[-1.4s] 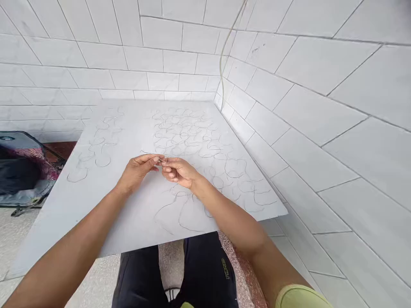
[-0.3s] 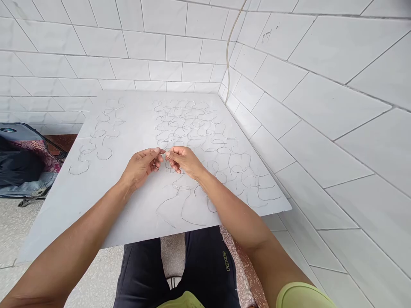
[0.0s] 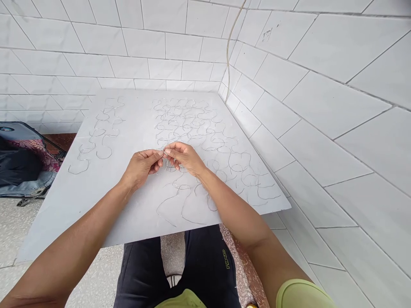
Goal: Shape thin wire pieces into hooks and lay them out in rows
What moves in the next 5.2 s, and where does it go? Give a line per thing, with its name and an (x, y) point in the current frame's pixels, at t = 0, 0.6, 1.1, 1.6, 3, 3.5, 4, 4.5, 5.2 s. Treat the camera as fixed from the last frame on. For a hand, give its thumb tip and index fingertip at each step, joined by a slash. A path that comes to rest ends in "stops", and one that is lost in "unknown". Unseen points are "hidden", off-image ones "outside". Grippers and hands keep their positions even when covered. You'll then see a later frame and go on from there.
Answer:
left hand: (165, 152)/(165, 160) (169, 160)/(167, 168) (169, 163)/(162, 172) (170, 162)/(166, 171) (166, 162)/(162, 171) (167, 161)/(162, 170) (169, 160)/(165, 170) (165, 153)/(168, 163) (163, 152)/(164, 160)
right hand: (166, 150)/(165, 152) (169, 151)/(167, 157) (172, 148)/(171, 152) (168, 149)/(166, 153) (164, 154)/(166, 156) (170, 146)/(167, 154) (171, 145)/(168, 153) (178, 137)/(174, 145) (182, 133)/(176, 140)

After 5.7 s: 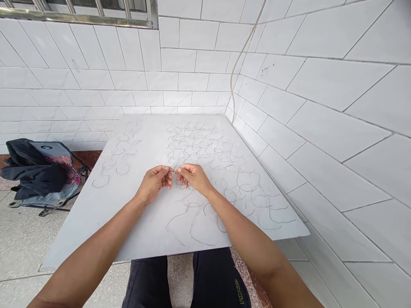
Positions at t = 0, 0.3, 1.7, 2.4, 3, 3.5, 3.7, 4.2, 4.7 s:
thin dark wire piece: (175, 170) (173, 170) (174, 172) (175, 174) (179, 172) (174, 169) (175, 173) (167, 177) (170, 176)
left hand: (171, 167)/(174, 172) (171, 165)/(172, 170) (172, 171)/(170, 175) (175, 177)/(174, 174) (172, 169)/(176, 168) (168, 176)/(166, 170) (172, 181)/(172, 179) (169, 170)/(167, 180) (171, 171)/(172, 175)
right hand: (178, 169)/(176, 175) (177, 169)/(177, 178) (177, 169)/(179, 178) (175, 173)/(179, 181) (181, 164)/(182, 173) (182, 166)/(183, 174) (180, 168)/(181, 176) (166, 183)/(170, 188) (169, 183)/(170, 187)

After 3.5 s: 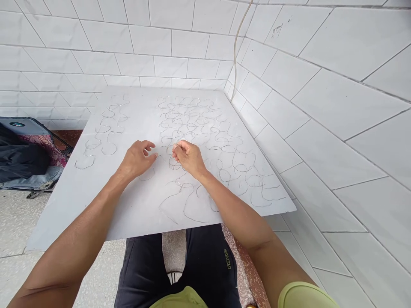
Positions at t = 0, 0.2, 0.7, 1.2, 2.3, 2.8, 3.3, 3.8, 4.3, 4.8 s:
thin dark wire piece: (166, 148) (167, 153) (158, 157) (161, 156) (159, 159) (153, 161) (159, 156) (167, 153) (130, 164) (99, 177)
left hand: (159, 156)/(157, 150) (163, 161)/(163, 160) (160, 150)/(158, 160) (162, 151)/(163, 155) (162, 143)/(159, 157) (150, 136)/(151, 149) (150, 135)/(157, 148) (166, 153)/(163, 159) (127, 163)/(125, 165) (99, 176)/(92, 179)
right hand: (174, 145)/(175, 154) (172, 148)/(173, 156) (156, 164)/(162, 169) (160, 164)/(162, 168) (159, 162)/(162, 170) (162, 158)/(163, 164) (168, 151)/(165, 156) (171, 147)/(169, 152) (172, 146)/(170, 153) (172, 152)/(169, 158)

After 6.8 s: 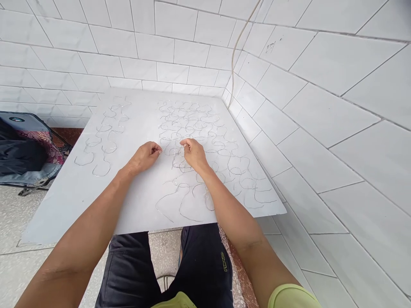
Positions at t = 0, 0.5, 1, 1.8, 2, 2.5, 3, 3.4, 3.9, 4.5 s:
left hand: (161, 152)/(161, 155) (161, 150)/(159, 152) (159, 142)/(155, 148) (169, 145)/(168, 151) (168, 145)/(167, 150) (167, 146)/(164, 153) (172, 148)/(164, 156) (170, 145)/(172, 148) (169, 146)/(172, 146) (167, 150)/(167, 145)
right hand: (187, 146)/(179, 146) (185, 140)/(182, 147) (184, 149)/(181, 146) (175, 144)/(176, 151) (168, 156)/(173, 155) (177, 155)/(176, 150) (179, 139)/(175, 147) (178, 140)/(174, 149) (170, 149)/(172, 152) (172, 150)/(172, 155)

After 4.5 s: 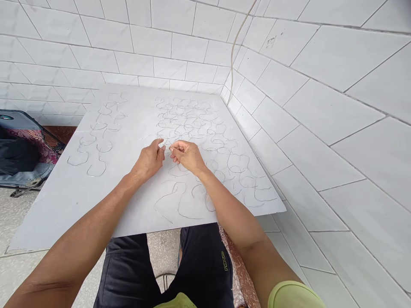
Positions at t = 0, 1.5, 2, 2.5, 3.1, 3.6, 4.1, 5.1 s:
left hand: (164, 148)/(165, 143) (164, 147)/(167, 146) (169, 146)/(169, 150) (159, 137)/(168, 147) (167, 141)/(166, 155) (163, 138)/(158, 153) (168, 145)/(162, 160) (159, 137)/(155, 151)
right hand: (169, 149)/(170, 154) (172, 153)/(174, 159) (175, 141)/(171, 139) (172, 143)/(167, 147) (173, 145)/(174, 155) (173, 146)/(168, 151) (173, 154)/(170, 161) (177, 149)/(166, 148)

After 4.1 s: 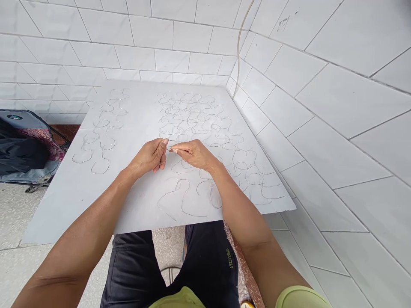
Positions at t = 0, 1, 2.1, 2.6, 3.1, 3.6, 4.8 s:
left hand: (170, 141)/(165, 156) (161, 133)/(157, 148) (160, 134)/(160, 147) (168, 139)/(171, 150) (173, 149)/(168, 159) (172, 147)/(168, 157) (171, 146)/(167, 156)
right hand: (176, 150)/(173, 158) (179, 145)/(169, 144) (180, 145)/(179, 153) (180, 145)/(179, 154) (175, 148)/(173, 157) (177, 144)/(178, 153) (179, 143)/(179, 151)

